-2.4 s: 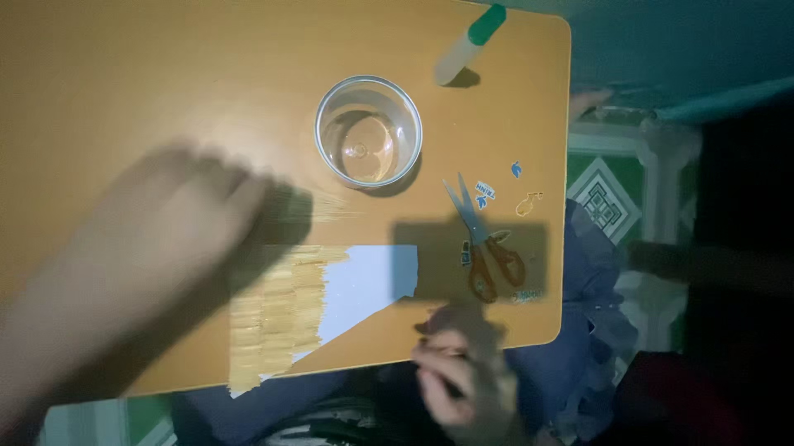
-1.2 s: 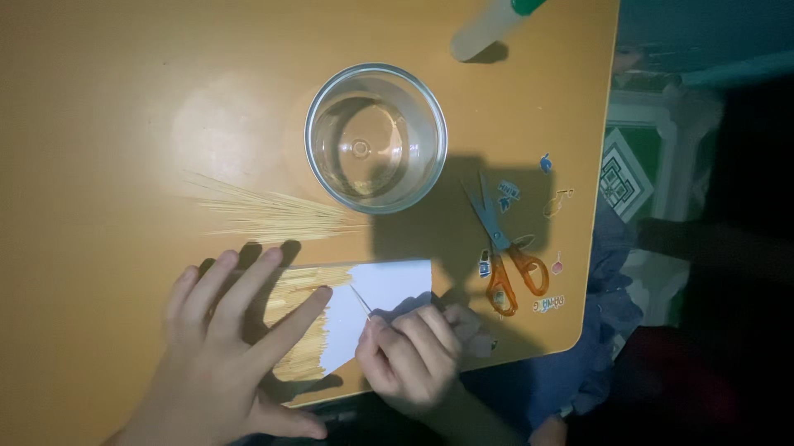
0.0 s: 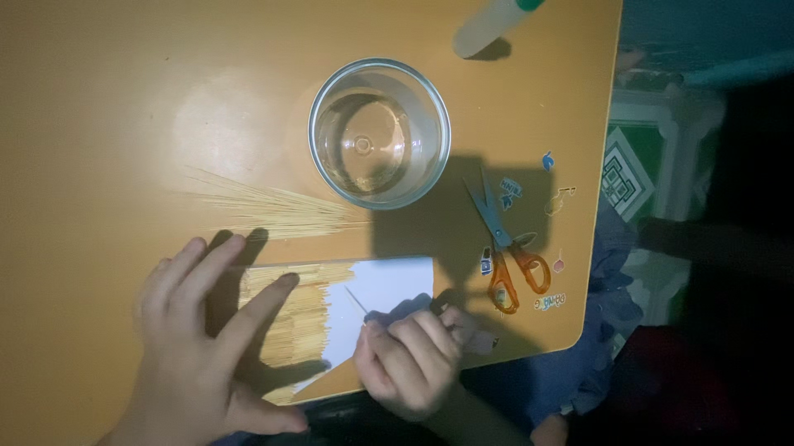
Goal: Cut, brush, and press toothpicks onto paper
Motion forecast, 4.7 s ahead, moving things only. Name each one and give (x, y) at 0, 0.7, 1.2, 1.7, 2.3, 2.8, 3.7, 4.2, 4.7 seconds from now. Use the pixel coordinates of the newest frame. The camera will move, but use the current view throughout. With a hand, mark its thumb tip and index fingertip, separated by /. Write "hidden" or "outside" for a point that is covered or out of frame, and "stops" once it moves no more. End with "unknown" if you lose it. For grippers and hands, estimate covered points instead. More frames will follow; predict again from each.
wooden toothpick: (359, 302) (337, 302) (345, 301) (349, 302) (351, 300) (351, 299) (366, 294) (367, 295) (441, 372)
left hand: (300, 435)/(285, 286) (319, 444)/(318, 293) (326, 441)/(318, 294) (325, 441)/(320, 294) (324, 441)/(320, 292) (323, 444)/(318, 294) (278, 347)/(251, 287) (278, 340)/(251, 289) outside/(233, 437)
right hand: (371, 321)/(371, 332) (356, 314)/(350, 325) (362, 312)/(360, 330) (366, 316)/(369, 340) (366, 315)/(363, 328) (370, 312)/(366, 331) (384, 306)/(381, 330) (383, 310)/(380, 326) (449, 383)/(449, 401)

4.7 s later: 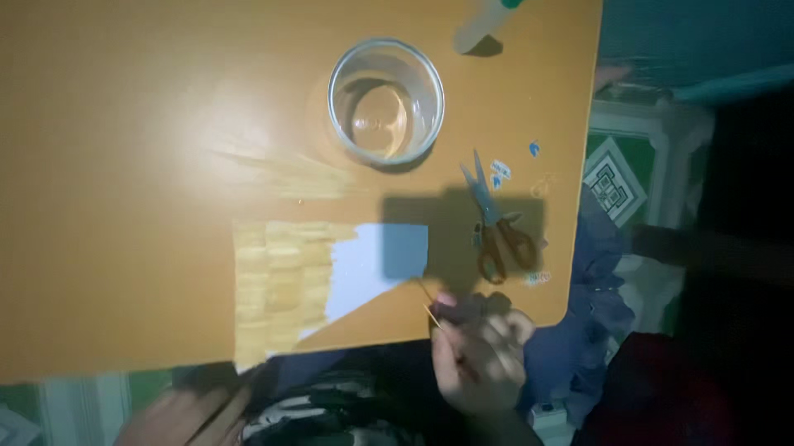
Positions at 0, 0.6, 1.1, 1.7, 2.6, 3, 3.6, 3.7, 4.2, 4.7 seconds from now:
orange-handled scissors: (491, 217) (491, 217) (496, 220) (490, 203) (390, 169) stops
wooden toothpick: (433, 317) outside (371, 382) (380, 220) (373, 205) (375, 208) (379, 197) (380, 197) (378, 190) (377, 190)
left hand: (233, 422)/(238, 395) outside (369, 419)/(380, 404) (380, 233)/(394, 211) (366, 220)/(380, 204) (375, 220)/(389, 203) (380, 218)/(392, 209) (381, 216)/(391, 208) (375, 207)/(387, 197) (367, 200)/(389, 184)
right hand: (440, 327)/(438, 340) outside (524, 349)/(539, 320) (540, 272)/(538, 267) (418, 278)/(461, 224) (415, 279)/(460, 223) (418, 266)/(458, 230) (417, 265)/(458, 231) (418, 256)/(455, 229) (408, 268)/(451, 239)

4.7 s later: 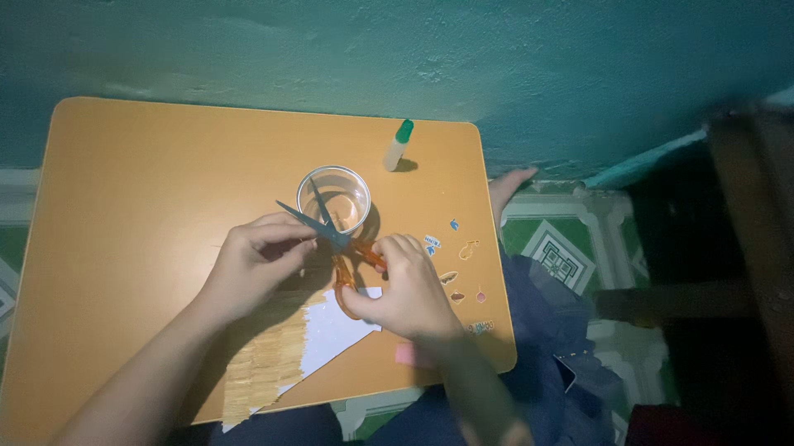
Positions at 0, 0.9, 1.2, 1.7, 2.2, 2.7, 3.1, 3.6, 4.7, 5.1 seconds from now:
orange-handled scissors: (341, 243) (329, 249) (334, 250) (338, 250) (365, 252) (364, 287) (335, 306) (322, 311) (323, 310) (332, 312)
wooden toothpick: (318, 242) (286, 223) (313, 244) (314, 244) (285, 233) (281, 245) (300, 289) (298, 296) (296, 294) (296, 284)
left hand: (312, 248)/(325, 238) (282, 222)/(263, 230) (311, 259)/(312, 242) (312, 254)/(320, 244) (280, 234)/(283, 207) (279, 247)/(284, 213) (294, 301)/(311, 275) (290, 312)/(309, 285) (289, 308)/(309, 287) (290, 300)/(308, 277)
right hand: (341, 289)/(370, 269) (339, 294)/(369, 285) (335, 297)/(359, 275) (342, 292)/(369, 279) (375, 274)/(371, 288) (373, 317)/(377, 308) (355, 351)/(359, 324) (345, 363)/(351, 328) (354, 354)/(359, 336) (349, 354)/(355, 340)

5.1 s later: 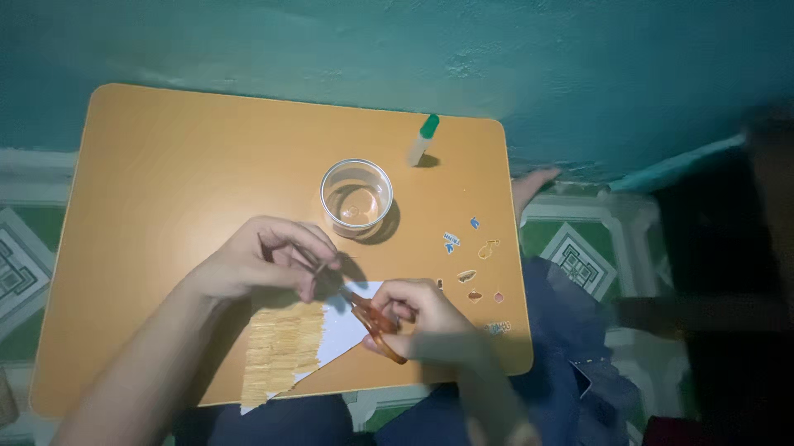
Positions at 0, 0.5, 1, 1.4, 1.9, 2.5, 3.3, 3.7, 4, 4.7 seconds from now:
orange-handled scissors: (352, 299) (437, 280) (432, 274) stops
wooden toothpick: (319, 269) (340, 322) (366, 390) (384, 408) (377, 397) (378, 394) (382, 440) (374, 418) (367, 400) (340, 412)
small pink block: (430, 350) (430, 350) (430, 350) (430, 350) (430, 350) (430, 350) (430, 350) (426, 348) (376, 421) (372, 432)
left hand: (313, 285)/(331, 263) (289, 319)/(297, 296) (348, 394)/(354, 372) (366, 415)/(374, 387) (358, 409)/(360, 367) (363, 398)/(363, 370) (374, 439)/(385, 438) (374, 428)/(375, 430) (363, 410)/(368, 414) (357, 412)/(363, 407)
right hand: (367, 341)/(374, 327) (447, 319)/(457, 289) (407, 393)/(407, 369) (402, 399)/(396, 406) (396, 383)/(389, 399) (392, 396)/(392, 395) (386, 438)/(392, 437) (427, 367)/(431, 332) (389, 408)/(374, 407) (373, 445)/(372, 400)

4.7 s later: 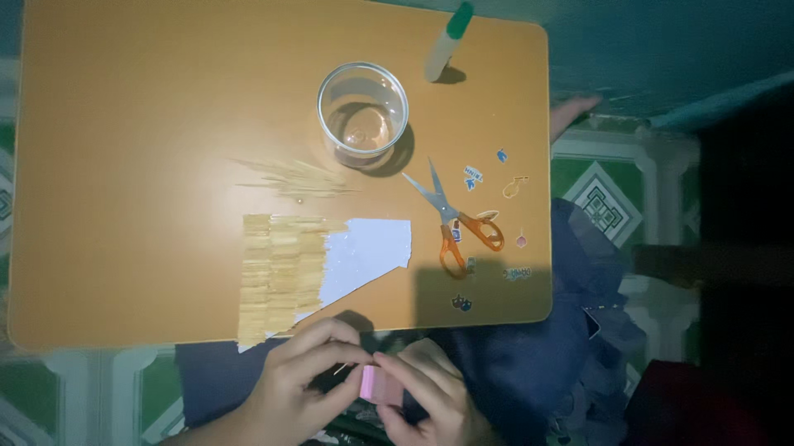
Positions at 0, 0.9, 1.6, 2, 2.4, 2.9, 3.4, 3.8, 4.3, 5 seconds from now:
wooden toothpick: (345, 365) hidden (356, 371) (348, 357) (289, 320) (229, 282) (182, 252) (183, 249) (182, 250) hidden
small pink block: (381, 385) (377, 372) (423, 301) stops
left hand: (365, 366)/(371, 361) (374, 368)/(379, 368) (383, 375)/(381, 373) (347, 364)/(345, 362) unknown
right hand: (382, 403)/(382, 354) (375, 375)/(366, 359) (400, 362)/(410, 358) (346, 358)/(351, 354) (314, 267)/(315, 297) (351, 202)/(344, 201) (346, 210)/(346, 200) (345, 208)/(345, 205) (344, 206)/(338, 202) (607, 290)/(613, 291)

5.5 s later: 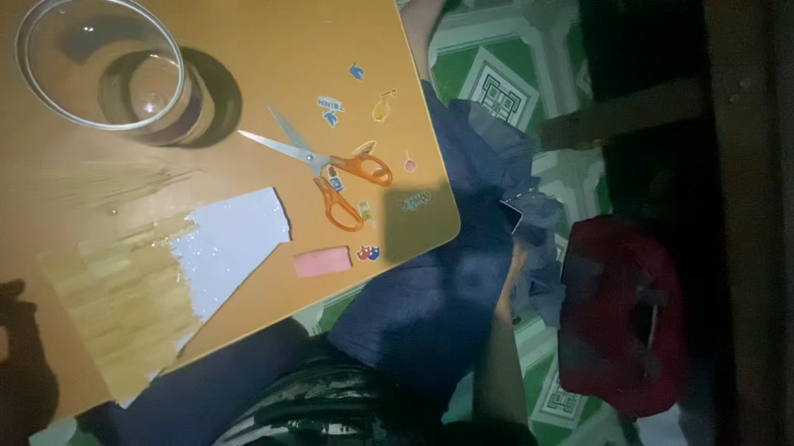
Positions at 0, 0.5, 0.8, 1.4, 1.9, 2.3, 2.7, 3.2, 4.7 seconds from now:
smartphone in a pale case: (510, 217) (510, 217) (511, 217) (532, 213) (561, 207) (527, 201) (546, 199) (517, 231) (475, 274)
right hand: (517, 259)/(520, 257) (513, 236)/(522, 233) (510, 226)/(524, 223) (491, 215)/(526, 195) (523, 222)/(589, 206) (490, 217)/(560, 199) (508, 217)/(570, 204) (518, 229)/(539, 222) (286, 313)/(268, 302)

